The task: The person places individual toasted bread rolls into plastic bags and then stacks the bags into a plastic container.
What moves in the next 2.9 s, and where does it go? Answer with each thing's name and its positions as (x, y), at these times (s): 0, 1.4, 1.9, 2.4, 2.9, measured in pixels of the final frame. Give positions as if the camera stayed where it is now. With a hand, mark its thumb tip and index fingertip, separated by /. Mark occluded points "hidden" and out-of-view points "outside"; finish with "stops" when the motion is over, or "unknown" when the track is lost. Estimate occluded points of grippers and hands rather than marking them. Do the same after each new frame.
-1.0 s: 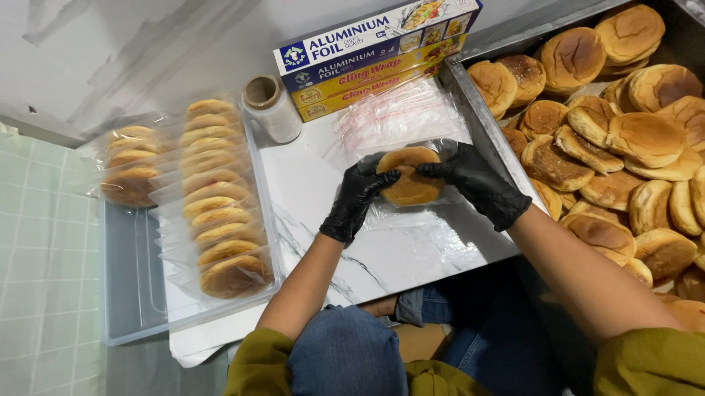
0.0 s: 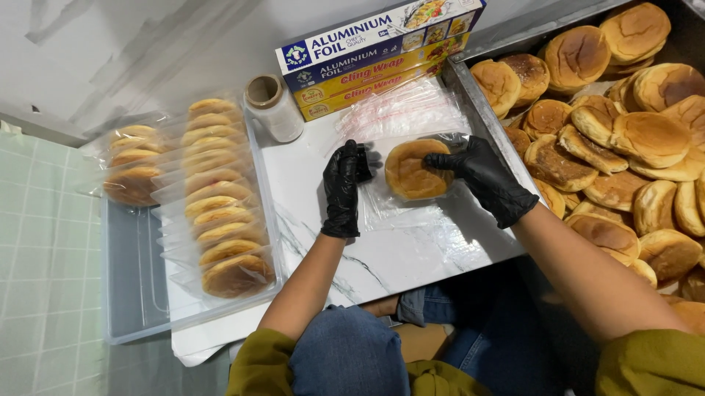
toasted bread roll in a clear plastic bag: (418, 169) (417, 166) (409, 180) (403, 203) (401, 206)
left hand: (360, 142)/(367, 146) (381, 156)/(375, 158) (379, 150)/(358, 132) (395, 199)/(390, 156) (393, 207)/(385, 158)
right hand: (422, 159)/(431, 144) (417, 157)/(428, 146) (409, 173)/(418, 152) (410, 195)/(397, 183) (413, 202)/(399, 184)

